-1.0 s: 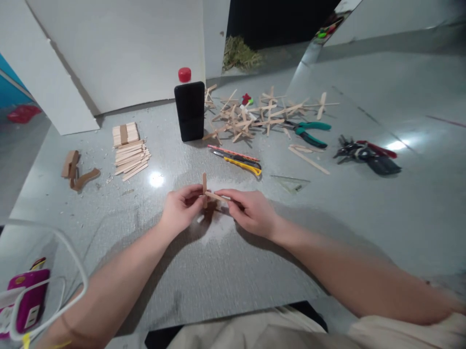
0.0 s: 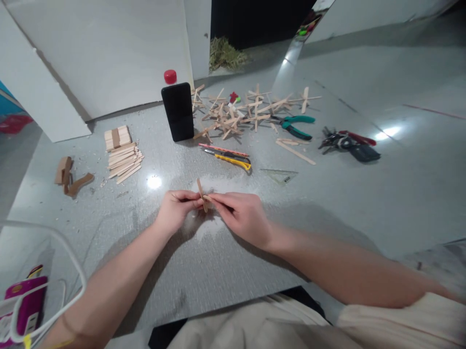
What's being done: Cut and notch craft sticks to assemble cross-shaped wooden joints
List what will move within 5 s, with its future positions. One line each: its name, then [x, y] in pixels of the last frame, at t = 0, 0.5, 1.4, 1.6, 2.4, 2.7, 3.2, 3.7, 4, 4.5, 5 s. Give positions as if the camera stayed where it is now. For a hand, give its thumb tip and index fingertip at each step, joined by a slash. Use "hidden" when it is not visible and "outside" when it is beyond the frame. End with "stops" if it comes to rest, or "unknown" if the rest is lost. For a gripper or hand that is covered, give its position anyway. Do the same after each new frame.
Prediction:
wide notched craft stick: [202, 196] [203, 197] [204, 197] [203, 196] [204, 198] [203, 197] [205, 197] [207, 196] [207, 197] [207, 200] [213, 205]
left hand: [206, 201]/[201, 201] [207, 203]/[201, 202] [209, 203]/[203, 202] [207, 202]/[202, 200] [209, 204]/[204, 203] [209, 203]/[203, 201] [207, 203]/[203, 201] [205, 199]/[205, 197] [202, 199]/[204, 198] [205, 201]/[203, 204] [176, 182]/[176, 176]
right hand: [212, 202]/[202, 201] [211, 199]/[208, 208] [211, 198]/[211, 210] [210, 197]/[207, 207] [211, 199]/[208, 208] [210, 199]/[205, 207] stops

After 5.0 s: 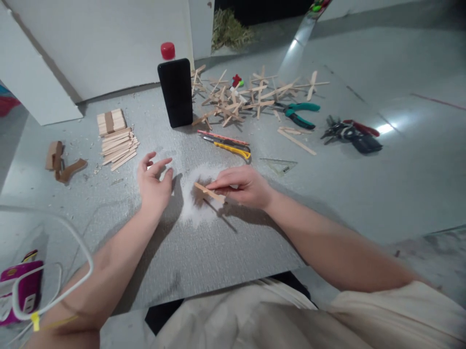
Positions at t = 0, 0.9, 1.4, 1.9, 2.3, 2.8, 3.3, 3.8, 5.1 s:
wide notched craft stick: [210, 193] [205, 188] [203, 185] [200, 185] [203, 189] [213, 190] [216, 186] [211, 188] [209, 188]
thin wooden craft stick: [220, 190] [217, 188] [211, 189] [226, 178] [227, 178] [227, 177] [229, 176] [235, 177] [221, 195]
left hand: [172, 169]/[172, 163] [205, 192]/[203, 177] [211, 194]/[212, 182] [206, 194]/[207, 180] [210, 202]/[208, 187] [219, 205]/[213, 186] [219, 203]/[215, 187] [214, 195]/[210, 189] [209, 197]/[210, 192]
right hand: [214, 192]/[204, 192] [211, 188]/[202, 187] [213, 192]/[205, 189] [225, 180]/[213, 176] [225, 180]/[220, 183] [211, 197]/[218, 178] [215, 188]/[219, 181] [217, 187]/[222, 184] [215, 194]/[209, 198]

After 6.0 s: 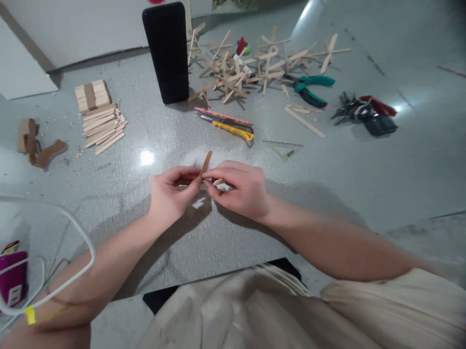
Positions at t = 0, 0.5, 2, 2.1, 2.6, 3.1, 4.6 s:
wide notched craft stick: [202, 171] [204, 174] [208, 184] [208, 183] [209, 175] [208, 174] [195, 162]
thin wooden craft stick: [221, 182] [216, 186] [243, 148] [240, 146] [232, 158] [225, 171] [218, 170]
left hand: [203, 180]/[201, 175] [206, 182]/[205, 177] [204, 187]/[207, 187] [204, 185]/[205, 185] [202, 182]/[200, 183] [199, 186]/[207, 188] [196, 165]/[202, 163]
right hand: [210, 181]/[202, 183] [209, 182]/[204, 186] [240, 150]/[242, 154] [232, 157]/[234, 161] [212, 178]/[212, 179] [210, 177]/[207, 181] [213, 174]/[209, 174]

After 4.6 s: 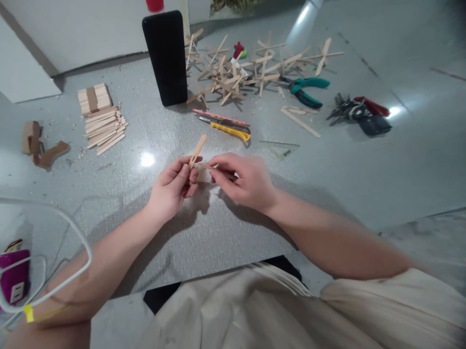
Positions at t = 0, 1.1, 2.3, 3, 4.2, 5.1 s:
wide notched craft stick: [193, 161] [199, 164] [197, 167] [196, 164] [162, 150] [191, 158]
thin wooden craft stick: [216, 169] [208, 167] [203, 168] [206, 167] [192, 188] [215, 159]
left hand: [194, 164]/[200, 162] [201, 173]/[202, 165] [198, 179]/[202, 168] [195, 172]/[195, 167] [173, 160]/[174, 158] [184, 170]/[186, 167]
right hand: [211, 173]/[207, 173] [214, 173]/[207, 172] [206, 175]/[203, 178] [208, 172]/[203, 177] [199, 192]/[196, 197] [220, 158]/[216, 159]

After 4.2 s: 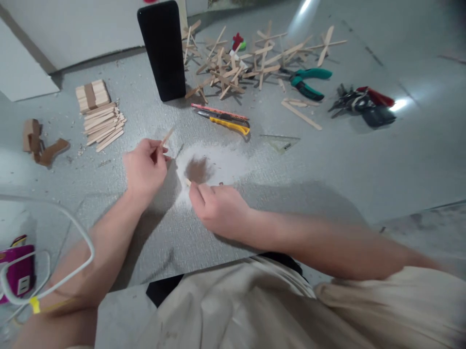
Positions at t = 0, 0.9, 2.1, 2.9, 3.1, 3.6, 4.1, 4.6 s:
wide notched craft stick: [160, 146] [189, 154] [199, 164] [202, 164] [202, 164] [200, 163] [202, 163] [191, 160]
thin wooden craft stick: [191, 183] [213, 154] [213, 161] hidden hidden hidden hidden [222, 155]
left hand: [171, 156]/[173, 154] [182, 165]/[184, 163] [200, 177]/[189, 166] [200, 182]/[200, 169] [200, 181]/[202, 168] [201, 179]/[196, 160] [202, 183]/[202, 162] [196, 167]/[196, 164]
right hand: [197, 187]/[195, 192] [219, 153]/[214, 154] [207, 168]/[204, 172] [206, 165]/[205, 175] [207, 164]/[207, 174] [207, 164]/[206, 169] [206, 165]/[203, 171] [231, 139]/[232, 139]

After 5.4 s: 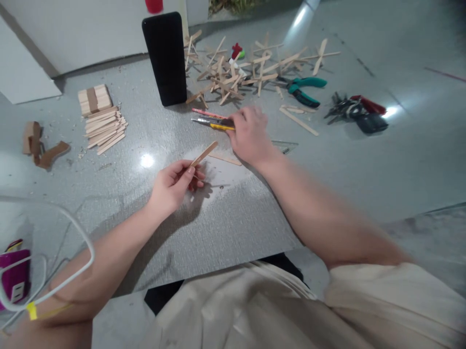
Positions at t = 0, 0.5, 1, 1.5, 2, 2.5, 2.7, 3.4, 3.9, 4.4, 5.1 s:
wide notched craft stick: [197, 162] [185, 156] [181, 156] [183, 158] [185, 156] [184, 158] [183, 158] [182, 158] stops
yellow utility knife: [226, 127] [242, 132] [216, 158] [215, 163] stops
left hand: [197, 167]/[199, 170] [190, 160]/[188, 167] [180, 161]/[186, 163] [182, 166]/[189, 164] [180, 164]/[188, 162] [182, 166]/[186, 169] [181, 165]/[183, 171] [178, 162]/[183, 173] [176, 160]/[184, 165] [180, 161]/[185, 161] [180, 163]/[184, 159]
right hand: [224, 127]/[226, 122] [232, 151]/[232, 145] [215, 166]/[220, 157] [214, 171]/[212, 161] [213, 170]/[212, 161] [212, 174]/[209, 163] [211, 174]/[208, 163] [211, 172]/[208, 162] [212, 174]/[209, 162] [213, 173]/[212, 162] [214, 174]/[213, 161]

